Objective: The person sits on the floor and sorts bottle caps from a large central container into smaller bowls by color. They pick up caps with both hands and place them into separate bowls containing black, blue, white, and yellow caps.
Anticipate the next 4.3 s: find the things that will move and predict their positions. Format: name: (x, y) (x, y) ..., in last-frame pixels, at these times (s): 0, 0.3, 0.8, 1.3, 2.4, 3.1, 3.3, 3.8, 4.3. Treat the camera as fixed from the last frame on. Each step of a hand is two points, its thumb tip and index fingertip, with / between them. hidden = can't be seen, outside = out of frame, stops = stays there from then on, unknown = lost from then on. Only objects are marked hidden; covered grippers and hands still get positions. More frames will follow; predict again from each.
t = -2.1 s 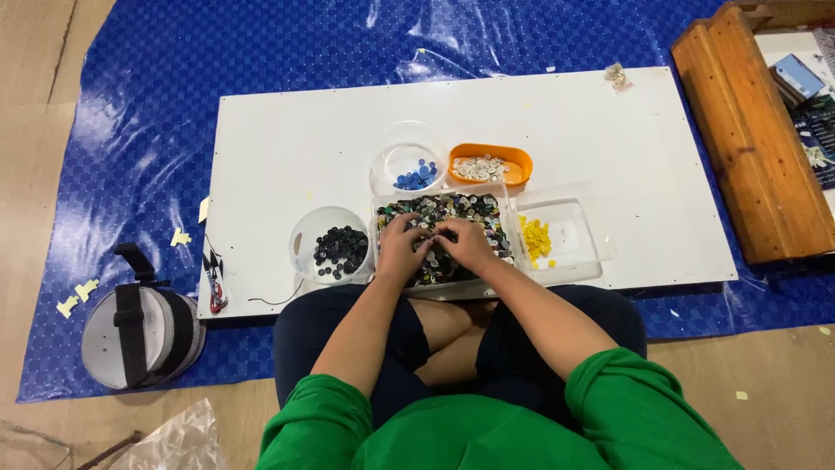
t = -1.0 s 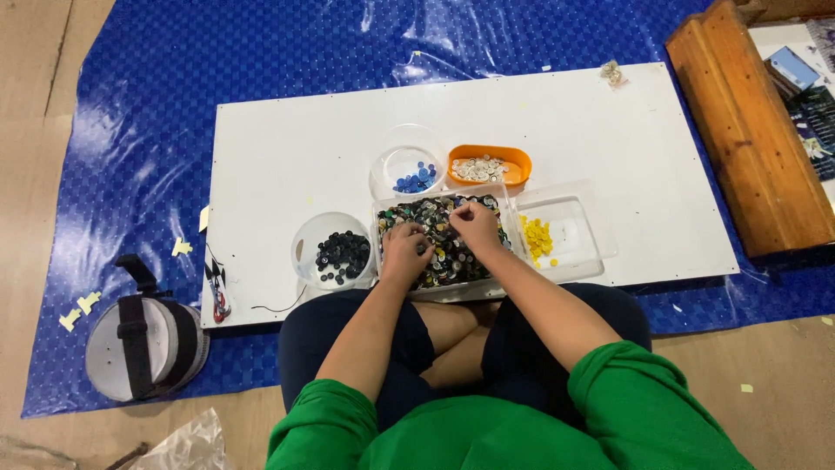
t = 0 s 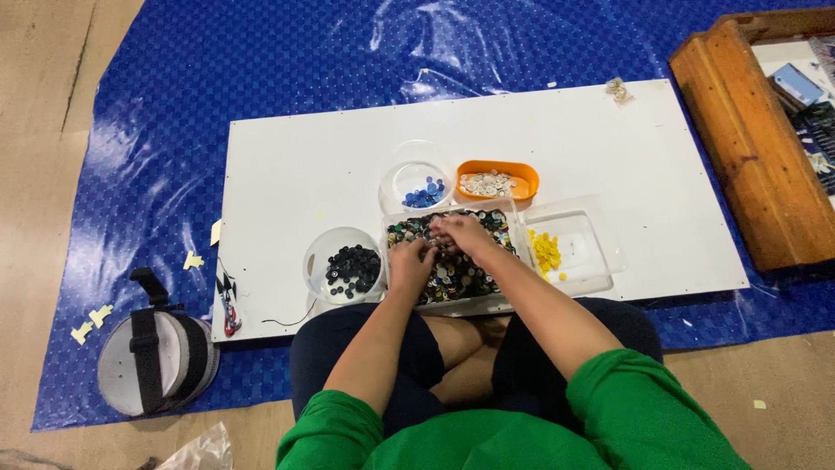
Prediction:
left hand: (434, 250)/(428, 248) (442, 260)/(443, 259) (443, 262)/(442, 255) (441, 264)/(438, 253) (443, 265)/(432, 244) (456, 294)/(433, 240) (440, 285)/(429, 242) (420, 262)/(423, 247) (451, 286)/(440, 251)
right hand: (432, 220)/(435, 225) (445, 251)/(443, 246) (456, 247)/(453, 247) (461, 240)/(461, 240) (486, 220)/(490, 230) (442, 275)/(455, 240) (430, 277)/(436, 238) (451, 259)/(438, 249) (478, 266)/(478, 264)

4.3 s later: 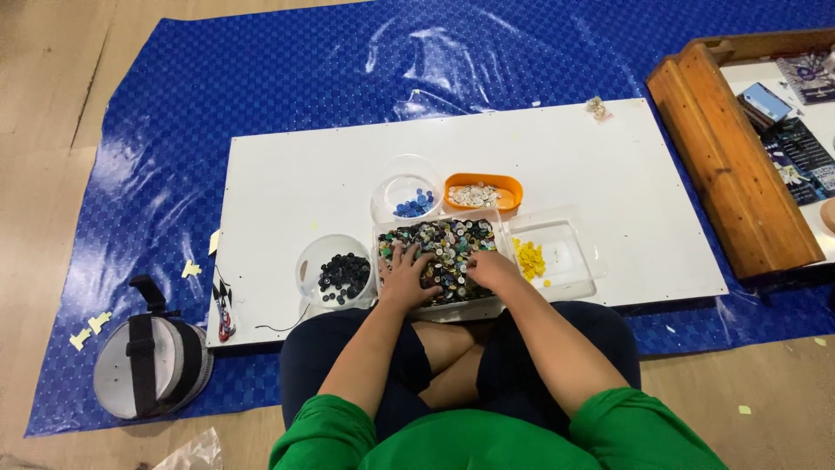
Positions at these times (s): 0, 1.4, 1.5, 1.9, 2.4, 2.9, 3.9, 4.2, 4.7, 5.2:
left hand: (442, 288)/(432, 256) (431, 281)/(418, 254) (429, 278)/(419, 256) (429, 277)/(424, 261) (424, 274)/(420, 261) (408, 257)/(413, 248) (422, 269)/(418, 266) (417, 273)/(419, 272) (424, 279)/(423, 275) (418, 252)/(414, 249)
right hand: (468, 269)/(469, 268) (433, 225)/(431, 226) (431, 221)/(431, 221) (426, 208)/(427, 211) (449, 221)/(447, 221) (445, 245)/(447, 230) (450, 248)/(444, 246) stops

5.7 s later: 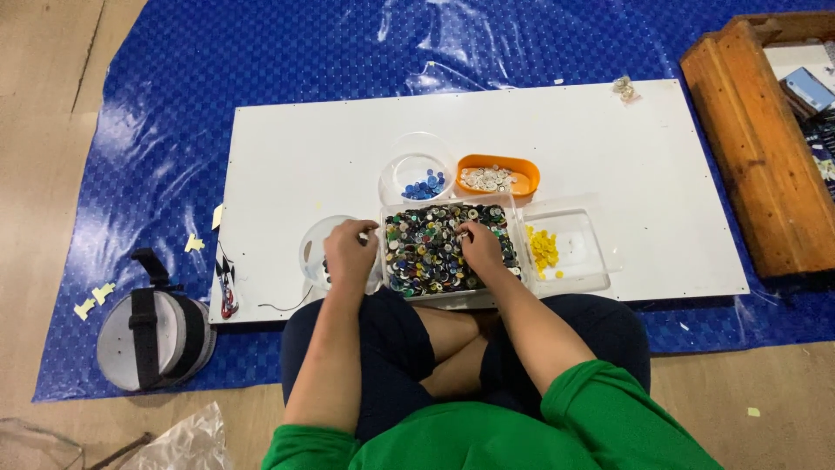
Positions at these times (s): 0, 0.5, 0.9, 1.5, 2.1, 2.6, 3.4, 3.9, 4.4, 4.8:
left hand: (371, 232)/(377, 228) (376, 229)/(375, 227) (432, 266)/(428, 231) (428, 265)/(426, 244) (423, 251)/(421, 241) (426, 255)/(426, 246) (418, 240)/(416, 239) (419, 248)/(414, 248) (432, 259)/(428, 252) (428, 252)/(422, 251)
right hand: (467, 234)/(457, 230) (414, 268)/(418, 234) (416, 268)/(421, 250) (450, 237)/(440, 228) (446, 235)/(439, 226) (437, 249)/(435, 229) (438, 249)/(436, 233) (438, 251)/(437, 232) (433, 250)/(433, 235) (459, 233)/(456, 229)

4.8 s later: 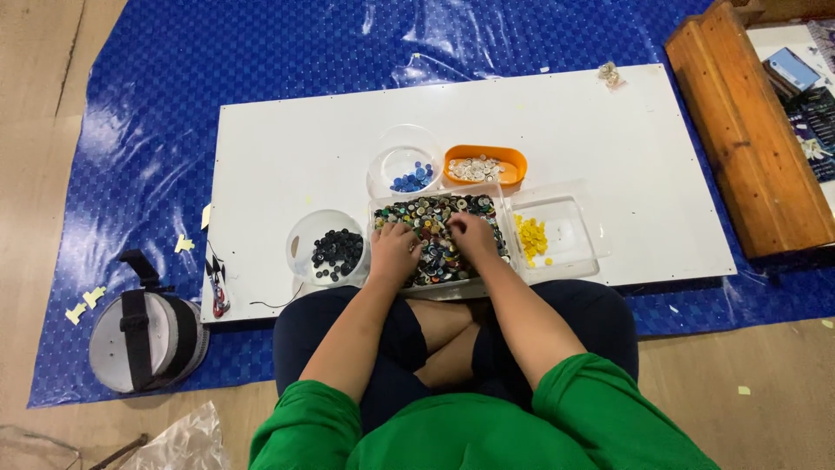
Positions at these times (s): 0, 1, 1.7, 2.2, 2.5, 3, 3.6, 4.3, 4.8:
white button: hidden hidden hidden (414, 253) (426, 219) (486, 180) hidden hidden hidden
left hand: (421, 247)/(414, 247) (339, 248)/(330, 251) (334, 241)/(334, 246) (336, 241)/(335, 245) (331, 235)/(330, 239) (330, 235)/(328, 238) (439, 258)/(438, 239) (442, 275)/(418, 237) (431, 265)/(419, 241)
right hand: (452, 227)/(448, 223) (413, 256)/(418, 254) (416, 252)/(419, 253) (409, 251)/(415, 254) (427, 218)/(425, 220) (488, 172)/(491, 175) (466, 233)/(475, 215) (434, 241)/(446, 212) (434, 246)/(429, 232)

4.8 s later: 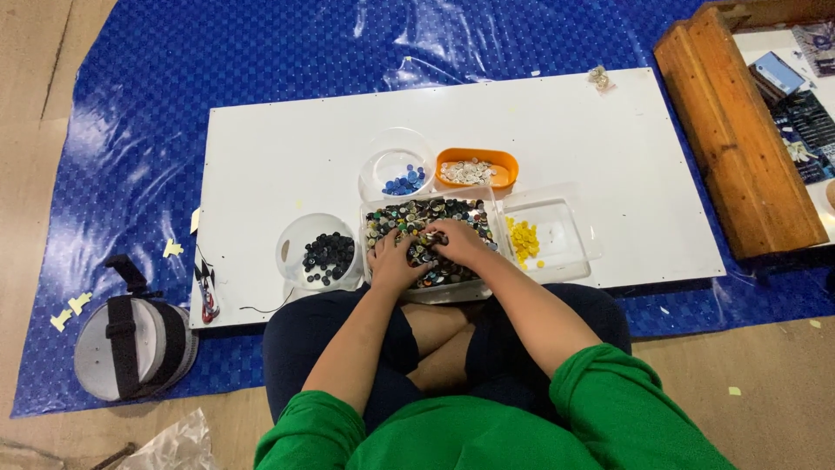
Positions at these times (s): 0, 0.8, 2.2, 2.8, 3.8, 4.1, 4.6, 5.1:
yellow button: hidden (421, 233) (503, 220) hidden hidden hidden hidden hidden
left hand: (428, 264)/(416, 240) (417, 253)/(413, 247) (421, 259)/(422, 250) (419, 262)/(421, 255) (390, 230)/(399, 232) (396, 231)/(406, 231) stops
right hand: (431, 246)/(426, 232) (429, 238)/(425, 232) (501, 216)/(504, 219) (461, 237)/(462, 239) (406, 299)/(394, 280) (408, 286)/(404, 279) (429, 256)/(430, 242) (416, 243)/(416, 239)

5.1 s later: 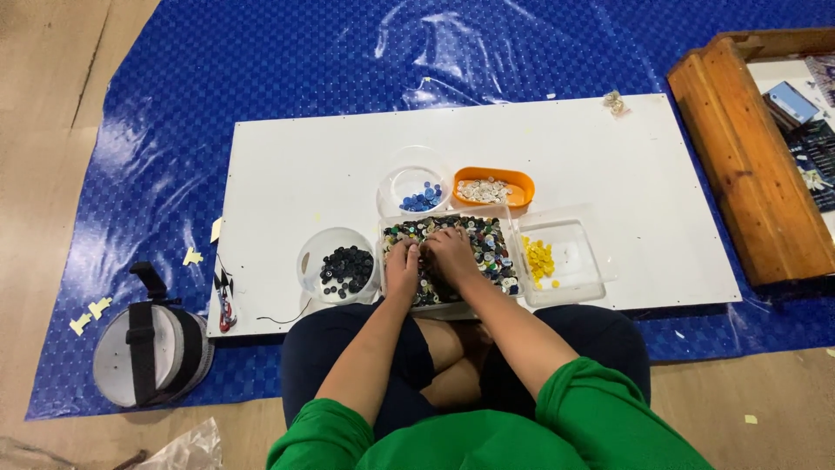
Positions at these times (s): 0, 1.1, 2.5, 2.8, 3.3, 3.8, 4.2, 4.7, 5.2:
left hand: (408, 243)/(416, 242) (431, 277)/(427, 263) (443, 286)/(425, 246) (435, 286)/(423, 247) (432, 273)/(426, 246) (430, 263)/(424, 247) (418, 261)/(412, 248) (424, 262)/(424, 251) (473, 302)/(477, 299)
right hand: (425, 251)/(425, 247) (550, 245)/(547, 246) (460, 271)/(460, 240) (436, 272)/(445, 243) (444, 263)/(437, 254) (475, 251)/(475, 235) (462, 254)/(479, 234) (438, 278)/(430, 258) (414, 305)/(389, 298)

